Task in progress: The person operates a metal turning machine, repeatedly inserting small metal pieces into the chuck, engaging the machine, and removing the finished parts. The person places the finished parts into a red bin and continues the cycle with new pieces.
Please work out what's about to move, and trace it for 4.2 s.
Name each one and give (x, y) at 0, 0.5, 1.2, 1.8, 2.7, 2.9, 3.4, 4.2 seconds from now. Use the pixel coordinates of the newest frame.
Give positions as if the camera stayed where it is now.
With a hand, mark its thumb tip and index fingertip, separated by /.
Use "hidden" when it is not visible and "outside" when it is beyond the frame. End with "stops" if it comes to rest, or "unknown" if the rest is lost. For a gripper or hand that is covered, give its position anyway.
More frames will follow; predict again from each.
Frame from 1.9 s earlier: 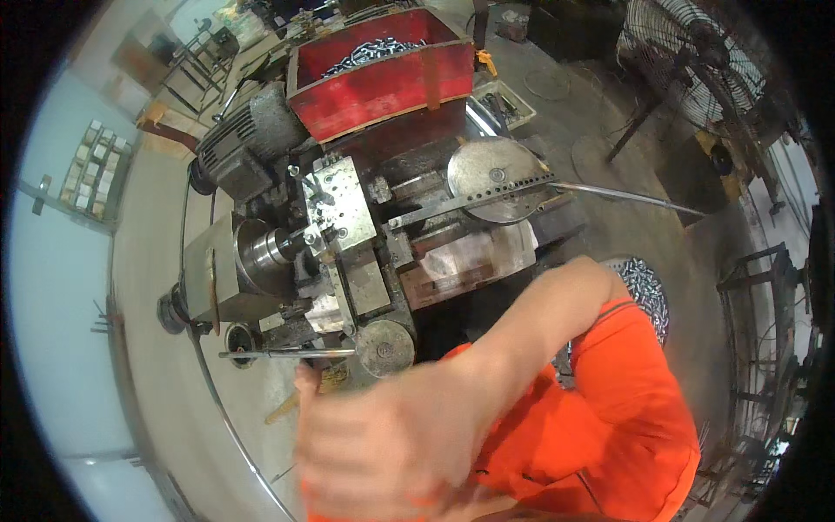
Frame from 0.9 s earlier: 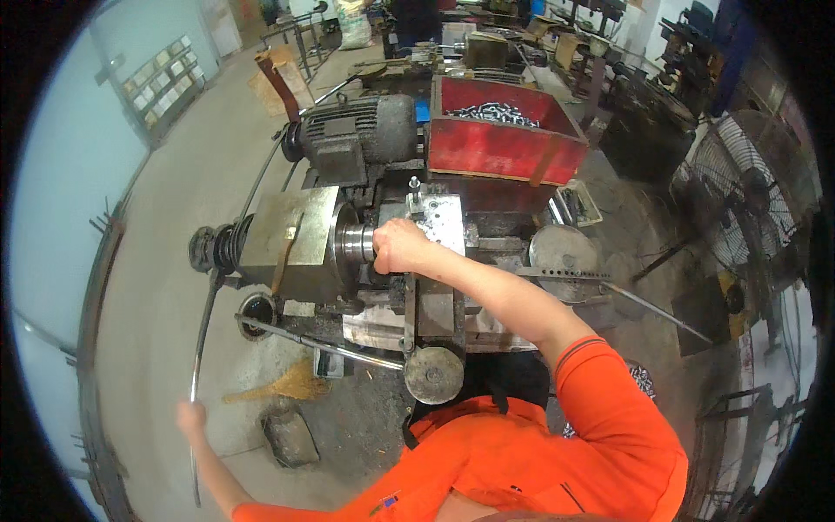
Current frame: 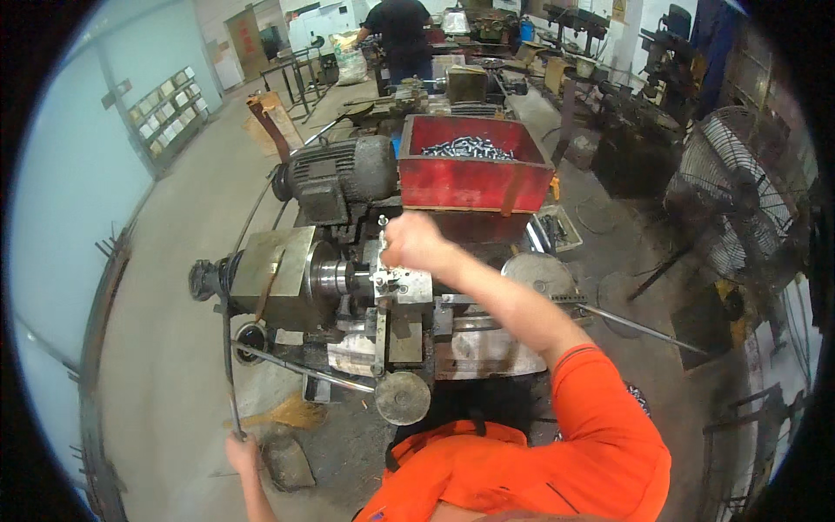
long curved metal clamping lever: (227, 346) (228, 359) (228, 359) (228, 359) (228, 359) (228, 359) (228, 359) (219, 362)
small metal piece 2: hidden hidden hidden hidden (441, 347) (439, 345) (375, 281) hidden
left hand: (249, 435)/(241, 437) (324, 357)/(320, 345) (325, 349)/(320, 348) (337, 349)/(334, 347) (439, 344)/(441, 355) (438, 347)/(431, 360) (242, 368)/(241, 353) (221, 434)/(216, 433)
right hand: (395, 256)/(400, 247) (538, 287)/(533, 267) (594, 423)/(597, 418) (591, 416)/(599, 410) (461, 384)/(442, 359) (452, 383)/(437, 367) (387, 295)/(380, 285) (380, 290)/(376, 283)

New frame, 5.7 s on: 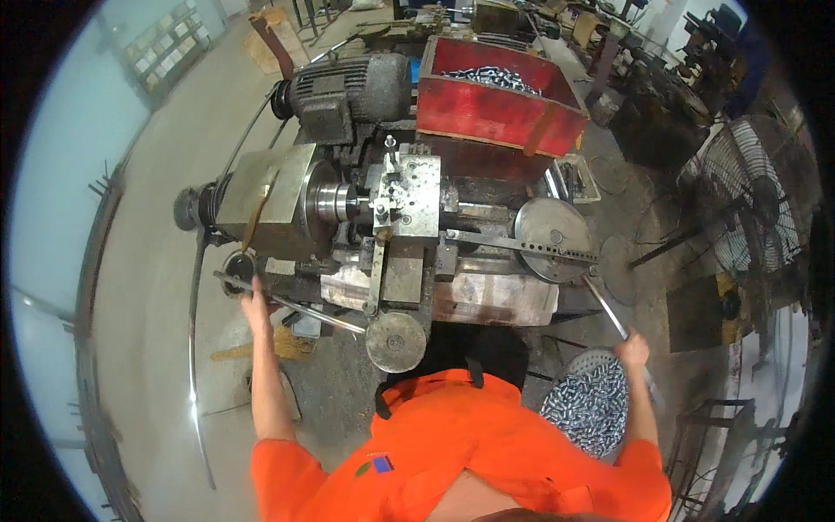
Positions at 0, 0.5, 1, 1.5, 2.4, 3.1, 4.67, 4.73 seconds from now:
long feed lever with large disc: (604, 304) (568, 320) (597, 304) (624, 287) stops
left hand: (257, 278)/(262, 286) (262, 281)/(263, 285) (263, 282)/(264, 284) (296, 318)/(283, 317) (278, 326)/(273, 319) (204, 349)/(197, 359) (200, 327)/(198, 327) (203, 325)/(201, 326)
right hand: (621, 345)/(629, 328) (559, 386)/(561, 381) (616, 351)/(631, 328) (591, 330)/(611, 302) (473, 244)/(460, 215) (353, 226)/(352, 216) (592, 368)/(596, 367) (592, 369)/(597, 368)

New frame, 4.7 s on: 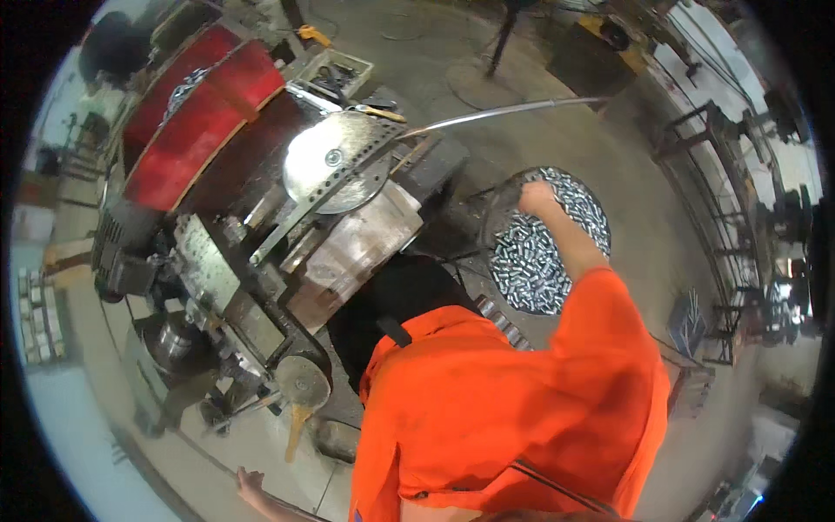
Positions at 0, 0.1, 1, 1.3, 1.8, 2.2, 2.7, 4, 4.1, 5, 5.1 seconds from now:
long curved metal clamping lever: (202, 450) (204, 444) (203, 475) stops
long feed lever with large disc: (463, 119) (463, 119) (463, 119) (463, 119) (463, 119) (463, 119) (463, 119) (463, 119) (463, 119) (458, 186) (452, 199)
small metal piece 3: hidden hidden (476, 201) (306, 292) (263, 336) (239, 346) hidden (188, 317) stops
left hand: (241, 470)/(241, 470) (240, 467)/(242, 467) (234, 449)/(221, 443) (264, 350)/(262, 347) (257, 358)/(269, 353) (222, 368)/(245, 365) (233, 476)/(230, 476) (282, 394)/(275, 398) (286, 392)/(274, 394) (221, 408)/(225, 406) (222, 410)/(222, 408)
right hand: (521, 201)/(526, 195) (523, 202)/(528, 196) (483, 223)/(477, 214) (350, 323)/(310, 314) (295, 364)/(265, 370) (264, 370)/(242, 377) (210, 300)/(207, 294) (268, 279)/(244, 272) (317, 237)/(294, 224) (519, 236)/(516, 227) (507, 254)/(501, 248)

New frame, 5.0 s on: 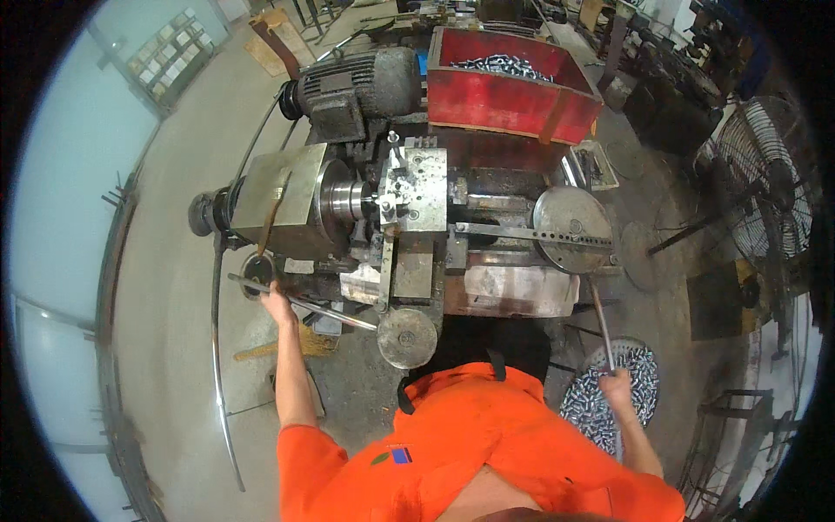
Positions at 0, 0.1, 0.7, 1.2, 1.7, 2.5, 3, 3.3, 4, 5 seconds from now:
long curved metal clamping lever: (215, 300) (215, 300) (215, 300) (215, 300) (215, 300) (213, 289) (228, 291) (230, 289) (231, 289) (219, 309)
long feed lever with large disc: (600, 313) (592, 318) (612, 303) (639, 272) (646, 279) (640, 293) stops
small metal piece 3: (370, 200) (370, 200) (370, 200) (370, 200) (370, 200) (370, 200) (419, 125) (451, 80) hidden hidden
left hand: (273, 277)/(276, 278) (273, 278)/(273, 277) (271, 282)/(272, 284) (296, 303)/(292, 304) (332, 317)/(317, 316) (209, 316)/(207, 313) (255, 358)/(247, 368) (254, 341)/(247, 341) (247, 323)/(249, 328) (389, 267)/(394, 268)
right hand: (604, 380)/(605, 373) (588, 385)/(586, 378) (629, 358)/(635, 353) (660, 297)/(676, 278) (658, 305)/(676, 288) (394, 213)/(384, 193) (377, 211)/(380, 201) (461, 121)/(458, 102) (628, 357)/(636, 353) (526, 311)/(516, 287)

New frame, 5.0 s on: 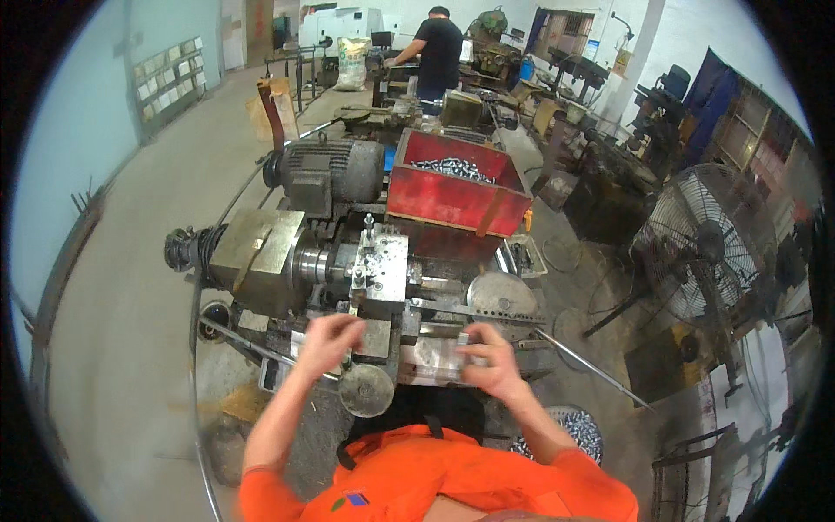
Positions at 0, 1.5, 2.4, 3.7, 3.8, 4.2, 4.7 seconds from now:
long curved metal clamping lever: (193, 339) (193, 339) (192, 340) (174, 330) stops
long feed lever with large disc: (569, 352) (569, 352) (569, 352) (568, 351) (568, 353) (535, 374) (526, 375)
small metal piece 4: (463, 341) (355, 332) hidden (341, 270) stops
left hand: (357, 326)/(358, 329) (348, 339)/(343, 349) (207, 417)/(197, 415) (254, 379)/(247, 370) (244, 369)/(237, 362) (232, 329)/(238, 340) (236, 331)/(239, 338)
right hand: (470, 370)/(461, 349) (373, 362)/(358, 348) (341, 280)/(341, 274) (584, 371)/(589, 353) (598, 380)/(602, 372) (550, 437)/(554, 431) (523, 449)/(521, 443)

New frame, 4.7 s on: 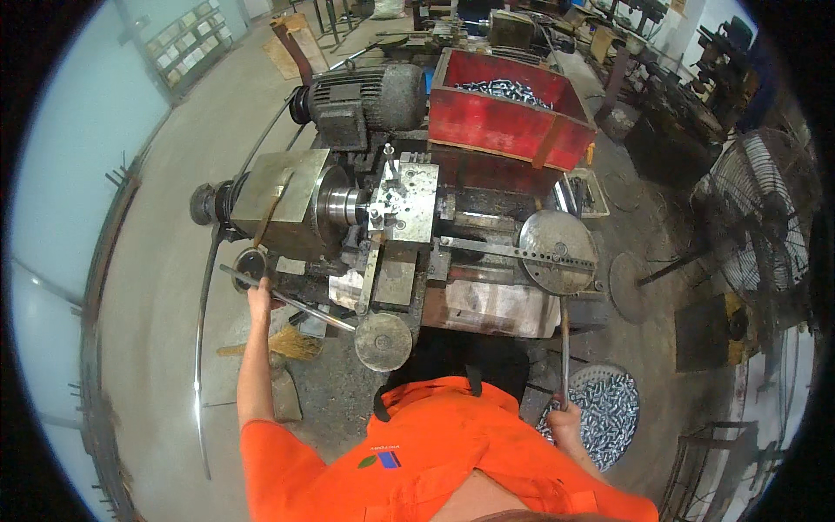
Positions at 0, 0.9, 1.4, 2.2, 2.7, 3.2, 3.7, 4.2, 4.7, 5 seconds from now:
long curved metal clamping lever: (205, 290) (205, 290) (205, 290) (196, 290) (218, 292) (219, 281) stops
long feed lever with large disc: (565, 339) (615, 309) stops
small metal piece 5: hidden hidden hidden hidden hidden hidden hidden hidden (551, 318) (416, 292)
left hand: (265, 278)/(271, 284) (314, 317)/(305, 325) (299, 323)/(291, 319) (196, 338)/(191, 348) (237, 356)/(228, 362) (231, 322)/(229, 322) (215, 309)/(216, 312) (215, 323)/(214, 323) (293, 297)/(288, 281) (419, 297)/(409, 292)
right hand: (555, 414)/(554, 406) (566, 361)/(577, 335) (536, 267)/(529, 240) (362, 221)/(364, 215) (372, 212)/(377, 204) (539, 191)/(533, 158) (614, 401)/(617, 398) (578, 389)/(582, 388) (549, 354)/(546, 331) (434, 338)/(414, 309)

